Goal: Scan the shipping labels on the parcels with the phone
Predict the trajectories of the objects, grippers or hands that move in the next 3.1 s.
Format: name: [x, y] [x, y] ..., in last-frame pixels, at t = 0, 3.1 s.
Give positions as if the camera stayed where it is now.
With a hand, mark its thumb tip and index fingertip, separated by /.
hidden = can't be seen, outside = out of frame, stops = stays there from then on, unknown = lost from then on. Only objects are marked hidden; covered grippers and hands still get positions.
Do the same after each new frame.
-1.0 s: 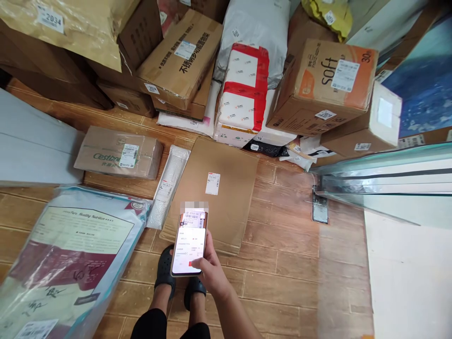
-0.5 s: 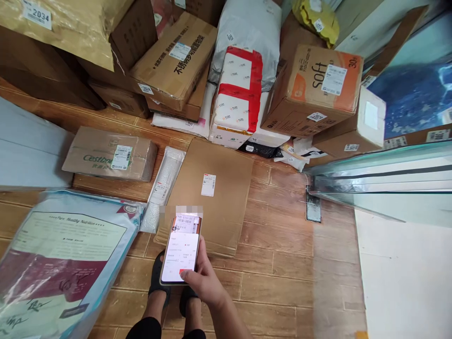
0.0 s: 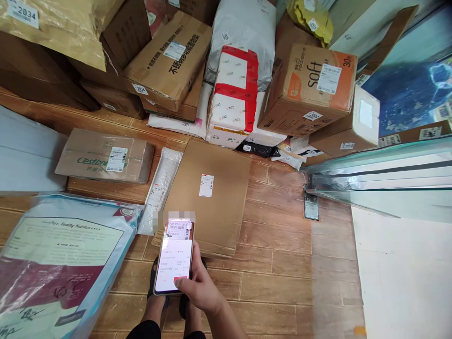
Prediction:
smartphone with lit screen: [174, 256] [140, 214]
left hand: [167, 254]/[168, 253] [145, 279]/[142, 282]
right hand: [173, 284]/[180, 240] [147, 211]/[148, 206]

